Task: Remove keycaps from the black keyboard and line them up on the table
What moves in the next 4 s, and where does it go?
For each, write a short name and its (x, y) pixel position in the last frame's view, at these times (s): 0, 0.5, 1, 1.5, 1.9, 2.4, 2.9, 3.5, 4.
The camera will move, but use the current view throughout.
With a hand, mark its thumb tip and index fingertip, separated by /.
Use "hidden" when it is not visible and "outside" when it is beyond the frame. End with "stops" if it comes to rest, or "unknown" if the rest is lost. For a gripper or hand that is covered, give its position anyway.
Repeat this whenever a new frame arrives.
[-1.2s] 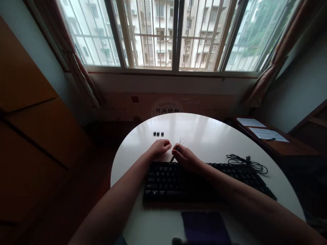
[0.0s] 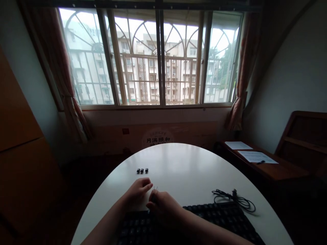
wire keycap puller: (154, 197) (160, 187) (165, 181) (173, 176) (165, 180) hidden hidden hidden hidden
black keycap: hidden (151, 200) (155, 188) (154, 186) (154, 185) (154, 184) (150, 180) (153, 172) (152, 172)
left hand: (154, 186)/(149, 190) (152, 180)/(150, 192) (158, 188)/(156, 195) (152, 179)/(150, 187) (157, 187)/(156, 191) (156, 183)/(156, 190) (149, 177)/(151, 185) (132, 166)/(133, 173) (140, 167)/(140, 164)
right hand: (146, 207)/(149, 205) (155, 187)/(156, 192) (161, 181)/(161, 185) (170, 175)/(168, 178) (165, 175)/(161, 179) (153, 187)/(152, 182) (152, 181)/(153, 178) (153, 174)/(152, 172) (152, 174)/(152, 171)

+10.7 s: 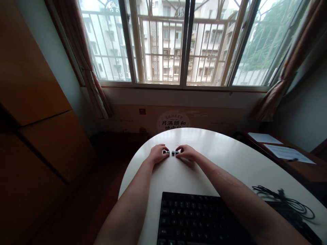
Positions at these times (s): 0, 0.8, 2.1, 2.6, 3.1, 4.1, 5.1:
left hand: (169, 155)/(169, 152) (169, 155)/(169, 151) (172, 154)/(173, 152) (172, 155)/(173, 152) (172, 155)/(174, 151) (173, 155)/(174, 151) (142, 137)/(151, 142)
right hand: (176, 157)/(176, 152) (176, 157)/(176, 152) (176, 157)/(176, 152) (177, 157)/(176, 152) (178, 156)/(176, 152) (177, 156)/(176, 152) (307, 207)/(279, 200)

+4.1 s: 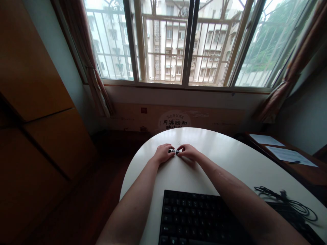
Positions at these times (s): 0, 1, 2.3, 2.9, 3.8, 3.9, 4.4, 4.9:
wire keycap puller: hidden hidden hidden (209, 175) (210, 177) (209, 180) (209, 186) (207, 183)
left hand: (175, 154)/(175, 150) (144, 135)/(153, 140) (163, 137)/(163, 148) (191, 173)/(181, 179) (195, 193)/(181, 185) (194, 194)/(181, 185) stops
right hand: (178, 155)/(177, 151) (321, 201)/(289, 196) unknown

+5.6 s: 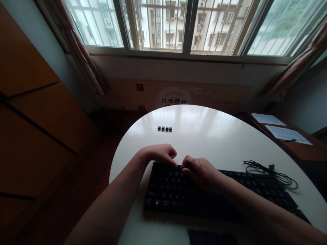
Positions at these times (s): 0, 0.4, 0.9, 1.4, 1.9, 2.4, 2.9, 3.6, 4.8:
wire keycap puller: (190, 165) (199, 151) (199, 152) (206, 150) hidden hidden hidden hidden (203, 155)
black keycap: (180, 168) (186, 158) (183, 150) (181, 147) (179, 145) (178, 142) (174, 130) stops
left hand: (178, 169)/(168, 160) (177, 169)/(167, 160) (186, 150)/(181, 157) (186, 148)/(178, 154) (186, 150)/(182, 157) (178, 139)/(175, 151) (172, 138)/(167, 150) stops
right hand: (182, 170)/(184, 170) (196, 150)/(194, 156) (193, 152)/(190, 151) (205, 145)/(195, 151) (189, 156)/(181, 147) (180, 143)/(178, 140) (175, 130)/(174, 129) (173, 132)/(172, 130) (197, 159)/(192, 155)

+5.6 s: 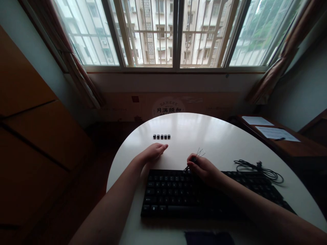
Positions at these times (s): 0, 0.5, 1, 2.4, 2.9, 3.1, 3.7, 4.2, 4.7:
wire keycap puller: (194, 161) (194, 162) (191, 167) (204, 159) hidden hidden hidden hidden hidden
black keycap: hidden hidden hidden hidden hidden (188, 163) (180, 144) (172, 137) (171, 136)
left hand: (170, 145)/(161, 154) (169, 146)/(161, 154) (170, 146)/(162, 155) (183, 153)/(177, 162) (191, 162)/(186, 168) (191, 164)/(190, 169) (151, 142)/(152, 141) (152, 145)/(155, 143) (153, 145)/(155, 145)
right hand: (187, 163)/(189, 167) (186, 165)/(188, 168) (184, 173)/(187, 174) (201, 155)/(195, 157) (188, 164)/(186, 157) (187, 165)/(185, 159) (180, 147)/(180, 145) (172, 138)/(172, 136) (172, 139)/(171, 137)

